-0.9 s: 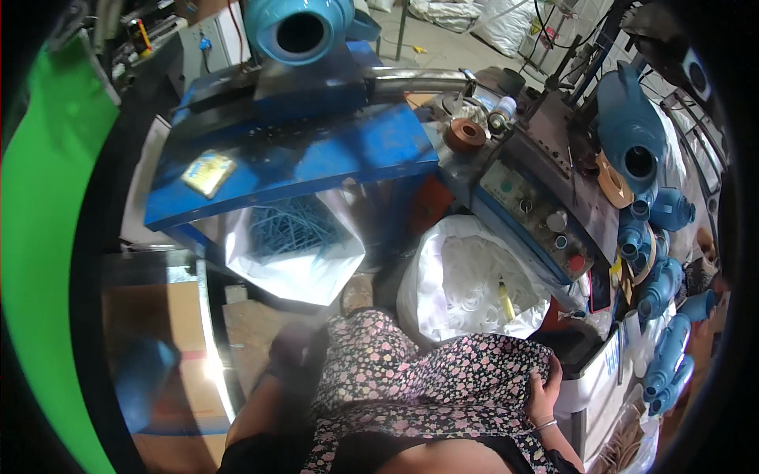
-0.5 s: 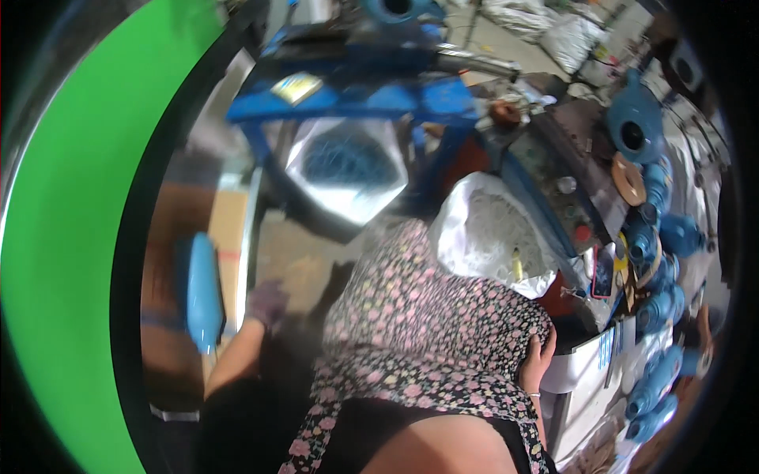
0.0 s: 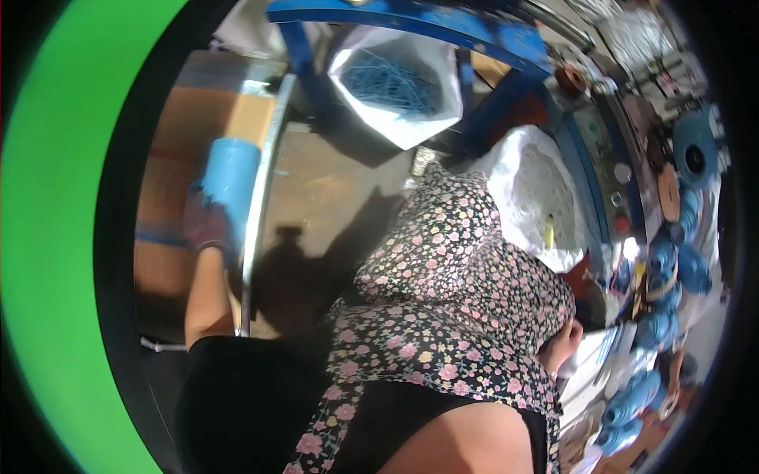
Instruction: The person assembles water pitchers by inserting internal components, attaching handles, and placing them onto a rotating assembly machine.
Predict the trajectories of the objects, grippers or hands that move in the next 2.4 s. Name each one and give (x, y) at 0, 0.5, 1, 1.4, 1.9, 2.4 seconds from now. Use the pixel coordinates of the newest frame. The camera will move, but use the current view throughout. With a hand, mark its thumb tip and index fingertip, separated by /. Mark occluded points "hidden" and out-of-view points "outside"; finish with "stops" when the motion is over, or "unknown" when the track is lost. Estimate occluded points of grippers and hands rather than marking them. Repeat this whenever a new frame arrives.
blue plastic pitcher with handle: (229, 193) (273, 206) (369, 185) (475, 182) (484, 184) (503, 179)
left hand: (214, 201)/(204, 191) (258, 217)/(257, 212) (331, 232)/(341, 201) (413, 226)/(406, 190) (417, 225)/(419, 198) (443, 238)/(442, 208)
right hand: (569, 316)/(568, 317) (579, 296)/(584, 294) (625, 288)/(633, 284) (625, 276)/(641, 271) (645, 283)/(649, 284) (617, 288)/(626, 280)

